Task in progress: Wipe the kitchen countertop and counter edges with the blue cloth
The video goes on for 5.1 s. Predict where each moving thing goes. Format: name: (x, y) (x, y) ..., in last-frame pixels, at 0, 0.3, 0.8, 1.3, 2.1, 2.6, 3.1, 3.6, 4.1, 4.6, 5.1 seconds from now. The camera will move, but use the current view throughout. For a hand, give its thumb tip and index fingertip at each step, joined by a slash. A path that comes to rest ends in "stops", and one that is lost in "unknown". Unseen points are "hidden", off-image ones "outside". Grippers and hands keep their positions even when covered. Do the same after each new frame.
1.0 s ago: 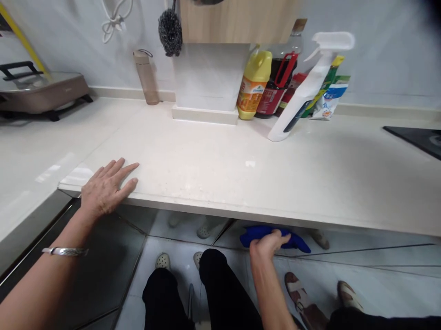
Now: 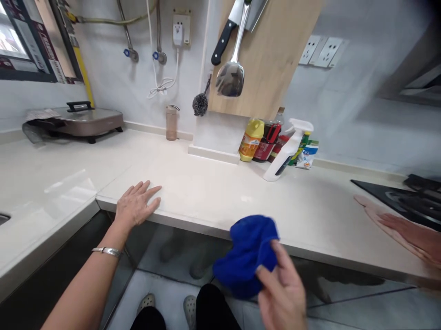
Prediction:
blue cloth: (248, 255) (306, 201) (256, 210) (156, 193) (231, 210) (209, 206) (112, 195) (100, 177) (193, 159) (244, 171) (250, 199)
left hand: (158, 199)/(158, 188) (157, 199)/(158, 188) (141, 193)/(146, 187) (141, 194)/(143, 184) (78, 222)/(83, 201) (58, 236)/(51, 211) (65, 240)/(56, 214) (57, 240)/(52, 214) (50, 238)/(48, 212) unknown
right hand: (259, 257)/(271, 233) (297, 210)/(314, 192) (268, 225)/(256, 214) (157, 211)/(150, 195) (238, 228)/(226, 215) (214, 225)/(203, 214) (118, 211)/(110, 202) (98, 189)/(96, 181) (190, 164)/(191, 160) (236, 175)/(240, 172) (241, 212)/(242, 199)

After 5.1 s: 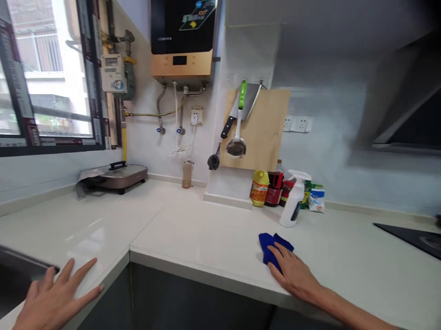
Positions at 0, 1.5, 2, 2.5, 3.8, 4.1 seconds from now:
blue cloth: (274, 248) (150, 204) (192, 197) (191, 220) (129, 216) (84, 243)
left hand: (92, 286)/(89, 263) (97, 297)/(93, 269) (94, 298)/(90, 270) (99, 294)/(88, 269) unknown
right hand: (268, 263)/(266, 248) (144, 212)/(145, 207) (185, 203)/(188, 199) (187, 233)/(187, 221) (112, 227)/(119, 220) (65, 267)/(67, 255)

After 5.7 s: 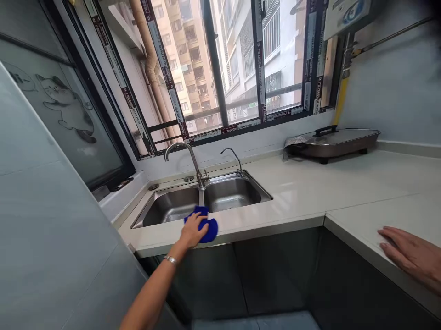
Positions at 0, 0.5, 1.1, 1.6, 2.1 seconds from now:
blue cloth: (203, 225) (150, 228) (237, 216) (296, 192) hidden
left hand: (206, 225)/(206, 219) (162, 221)/(154, 222) (244, 216)/(241, 210) (310, 194)/(305, 188) unknown

